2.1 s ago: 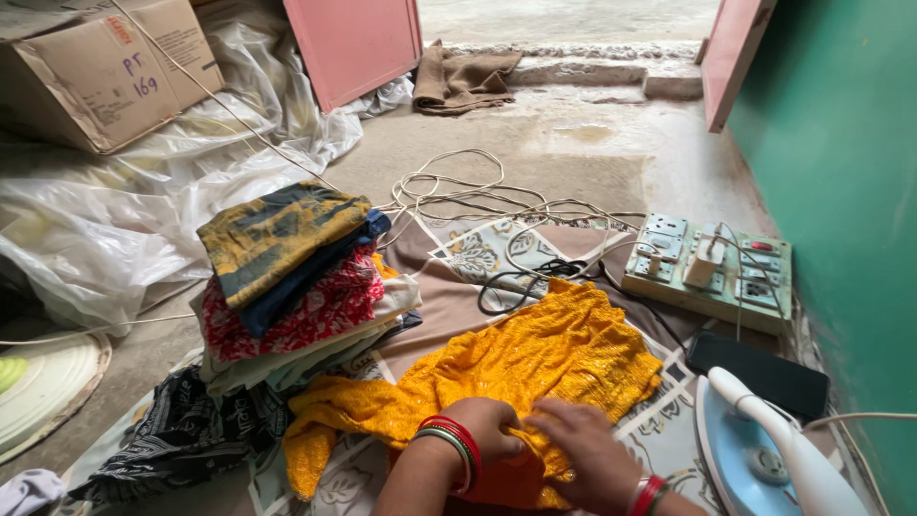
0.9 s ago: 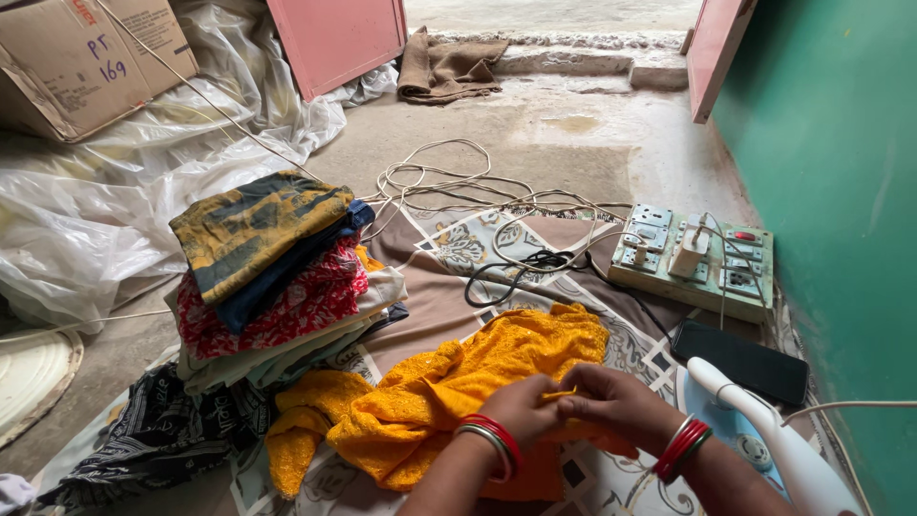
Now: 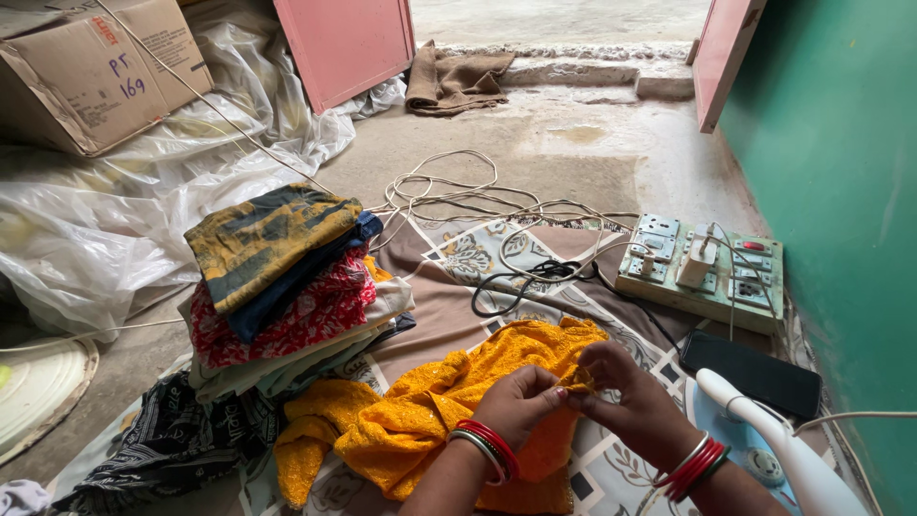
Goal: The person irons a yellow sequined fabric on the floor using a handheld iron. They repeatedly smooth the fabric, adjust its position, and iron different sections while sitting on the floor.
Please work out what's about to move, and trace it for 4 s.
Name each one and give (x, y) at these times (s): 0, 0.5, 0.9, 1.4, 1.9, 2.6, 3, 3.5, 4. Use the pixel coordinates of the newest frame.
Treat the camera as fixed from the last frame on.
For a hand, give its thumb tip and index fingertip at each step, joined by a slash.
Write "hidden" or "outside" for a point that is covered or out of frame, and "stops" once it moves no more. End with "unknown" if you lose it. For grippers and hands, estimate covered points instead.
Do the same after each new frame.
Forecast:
yellow sequined garment: (458, 398) (451, 400) (454, 400) (529, 390) (538, 396) (524, 362) (358, 165) (495, 253) (423, 234)
left hand: (562, 392)/(563, 391) (551, 381)/(555, 378) (568, 399)/(572, 389) (517, 403)/(530, 381) (549, 473)/(537, 439) (406, 322)/(410, 334) (156, 87)/(143, 66) (280, 89)/(250, 77) (364, 203)/(366, 203)
right hand: (567, 399)/(575, 364) (583, 396)/(591, 381) (590, 403)/(588, 387) (757, 311)/(753, 293) (790, 295)/(792, 280) (708, 279)/(713, 269) (642, 154)/(646, 143) (776, 112)/(793, 96) (736, 218)/(740, 219)

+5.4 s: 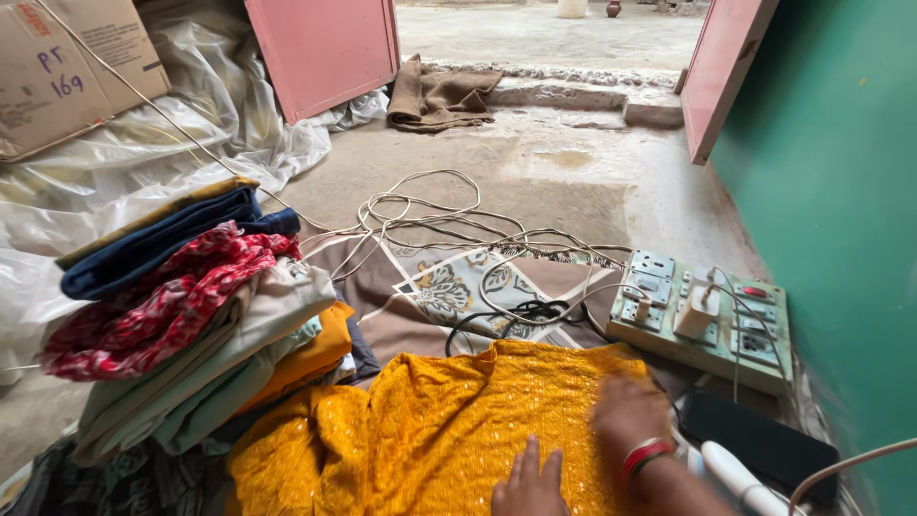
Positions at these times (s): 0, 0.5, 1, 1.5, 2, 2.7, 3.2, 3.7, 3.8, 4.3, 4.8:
yellow sequined garment: (473, 430) (481, 445) (487, 468) stops
blue and white iron: (745, 487) (745, 487) outside outside outside outside (660, 411) outside outside (609, 449) (584, 495)
left hand: (560, 502)/(552, 450) outside/(560, 468) outside/(689, 515) outside/(584, 471) (562, 461)/(550, 422) (602, 469)/(597, 429) (619, 475)/(615, 435) (604, 471)/(599, 432) (597, 469)/(594, 427) (536, 424)/(532, 392) (478, 389)/(476, 363)
right hand: (604, 408)/(615, 384) (624, 423)/(640, 389) outside/(802, 479) (778, 510)/(802, 500) outside outside (651, 368)/(673, 371) outside (658, 497)/(678, 492) (599, 406)/(619, 410) (573, 447)/(592, 442)

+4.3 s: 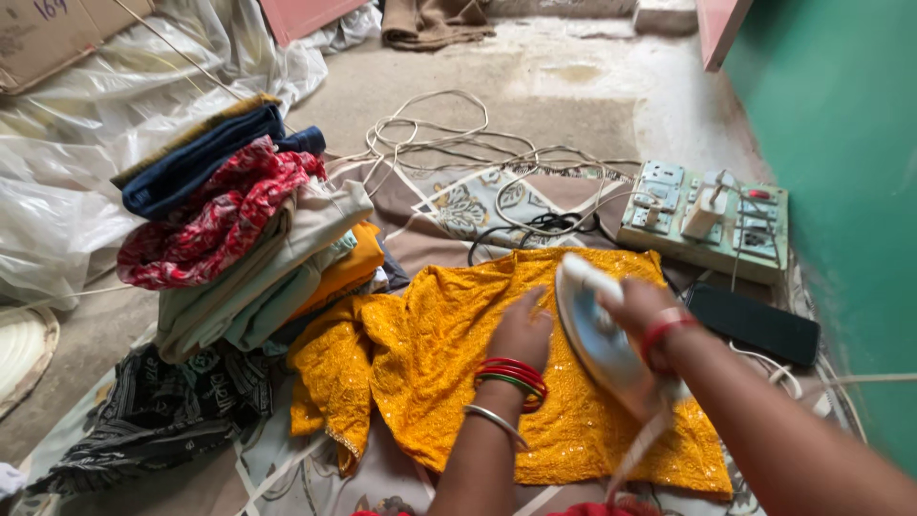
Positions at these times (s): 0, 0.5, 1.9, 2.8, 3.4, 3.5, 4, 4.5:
blue and white iron: (609, 333) (590, 365) (588, 391) (557, 440) (438, 448) (432, 448) (608, 444) (514, 424)
left hand: (546, 312)/(541, 287) (492, 287)/(488, 266) (511, 279)/(510, 259) (459, 273)/(457, 252) (498, 275)/(495, 253) (496, 278)/(494, 256) (509, 280)/(507, 258) (487, 277)/(485, 255)
right hand: (601, 300)/(618, 304) (578, 331)/(594, 328) (585, 358)/(601, 363) (549, 436)/(548, 416) (460, 448)/(464, 431) (448, 444)/(454, 429) (607, 440)/(603, 414) (491, 404)/(516, 400)

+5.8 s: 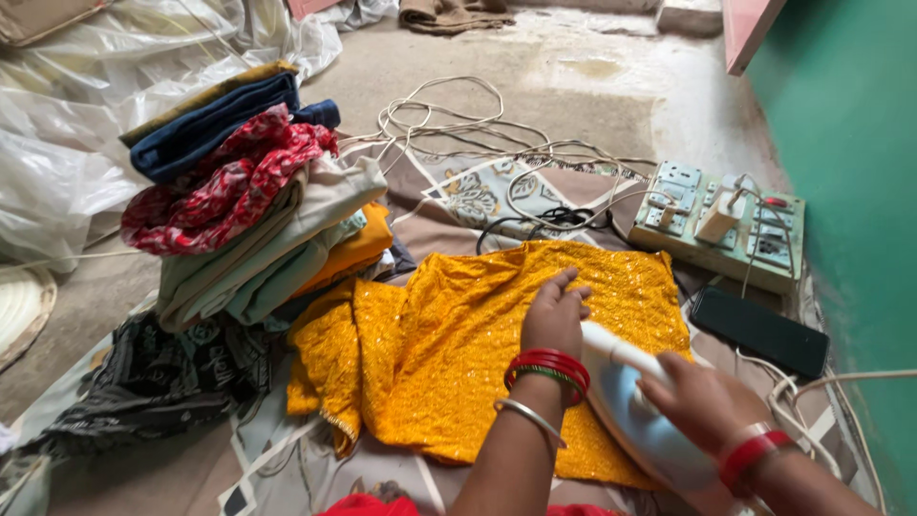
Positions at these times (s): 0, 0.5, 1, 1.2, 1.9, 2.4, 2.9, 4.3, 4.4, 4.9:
yellow sequined garment: (494, 351) (494, 351) (494, 351) (494, 351) (494, 351) (494, 351) (518, 342) (514, 397) (518, 393) (513, 386)
blue and white iron: (645, 409) (658, 344) (676, 356) (680, 312) (770, 425) stops
left hand: (577, 295)/(577, 272) (587, 297)/(588, 273) (636, 334)/(634, 304) (639, 343)/(636, 315) (624, 359)/(619, 331) outside/(645, 432) (577, 424)/(573, 414) (548, 353)/(539, 355) (534, 334)/(532, 338) (475, 331)/(463, 306)
right hand: (645, 384)/(659, 373) (651, 310)/(670, 312) (674, 323)/(697, 321) (679, 283)/(701, 287) (782, 397)/(805, 402) (672, 442)/(686, 399) (651, 444)/(644, 432) (646, 376)/(639, 354) (650, 353)/(639, 324) (688, 341)/(677, 329)

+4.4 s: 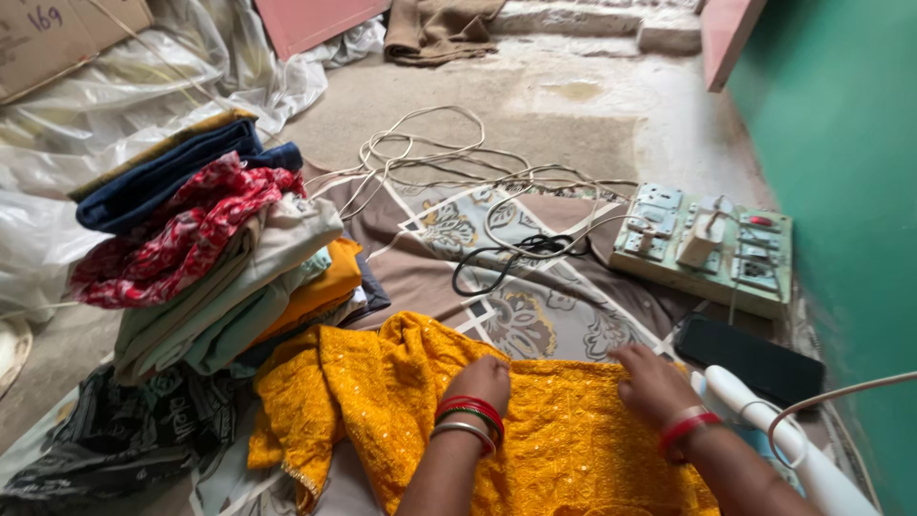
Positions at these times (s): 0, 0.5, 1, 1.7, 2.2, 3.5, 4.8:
yellow sequined garment: (494, 430) (488, 424) (490, 424) (511, 431) (490, 441) (444, 389) (464, 420)
blue and white iron: (767, 437) (767, 437) (767, 437) (767, 440) (636, 441) (551, 402) (611, 361)
left hand: (500, 369)/(501, 372) (442, 368)/(431, 342) (480, 385)/(467, 345) outside (443, 336)/(451, 321) (396, 296)/(399, 301) (578, 372)/(564, 352)
right hand: (623, 384)/(611, 352) (661, 369)/(650, 356) (667, 365)/(674, 336) (784, 457)/(810, 439) (660, 457)/(668, 436) (545, 389)/(539, 348) (596, 334)/(614, 323)

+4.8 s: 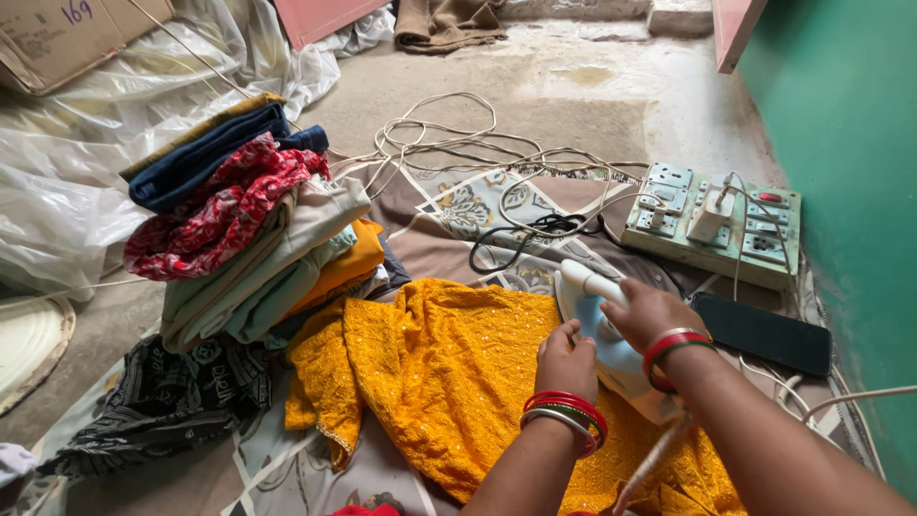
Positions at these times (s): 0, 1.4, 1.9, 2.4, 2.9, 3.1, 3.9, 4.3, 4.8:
blue and white iron: (619, 337) (597, 419) (529, 409) (464, 331) (484, 426) (468, 397) (496, 411) (499, 297) (559, 396)
left hand: (588, 337)/(575, 321) (569, 313)/(566, 295) (434, 261)/(435, 252) (464, 263)/(462, 247) (460, 267)/(459, 253) (461, 264)/(458, 251) (411, 258)/(408, 242) (485, 255)/(483, 239) (485, 259)/(488, 243)
right hand: (605, 305)/(622, 296) (589, 400)/(588, 372) (514, 384)/(527, 379) (473, 339)/(483, 330) (495, 421)/(507, 405) (474, 382)/(494, 380) (499, 411)/(509, 384) (499, 289)/(504, 271) (539, 354)/(557, 336)

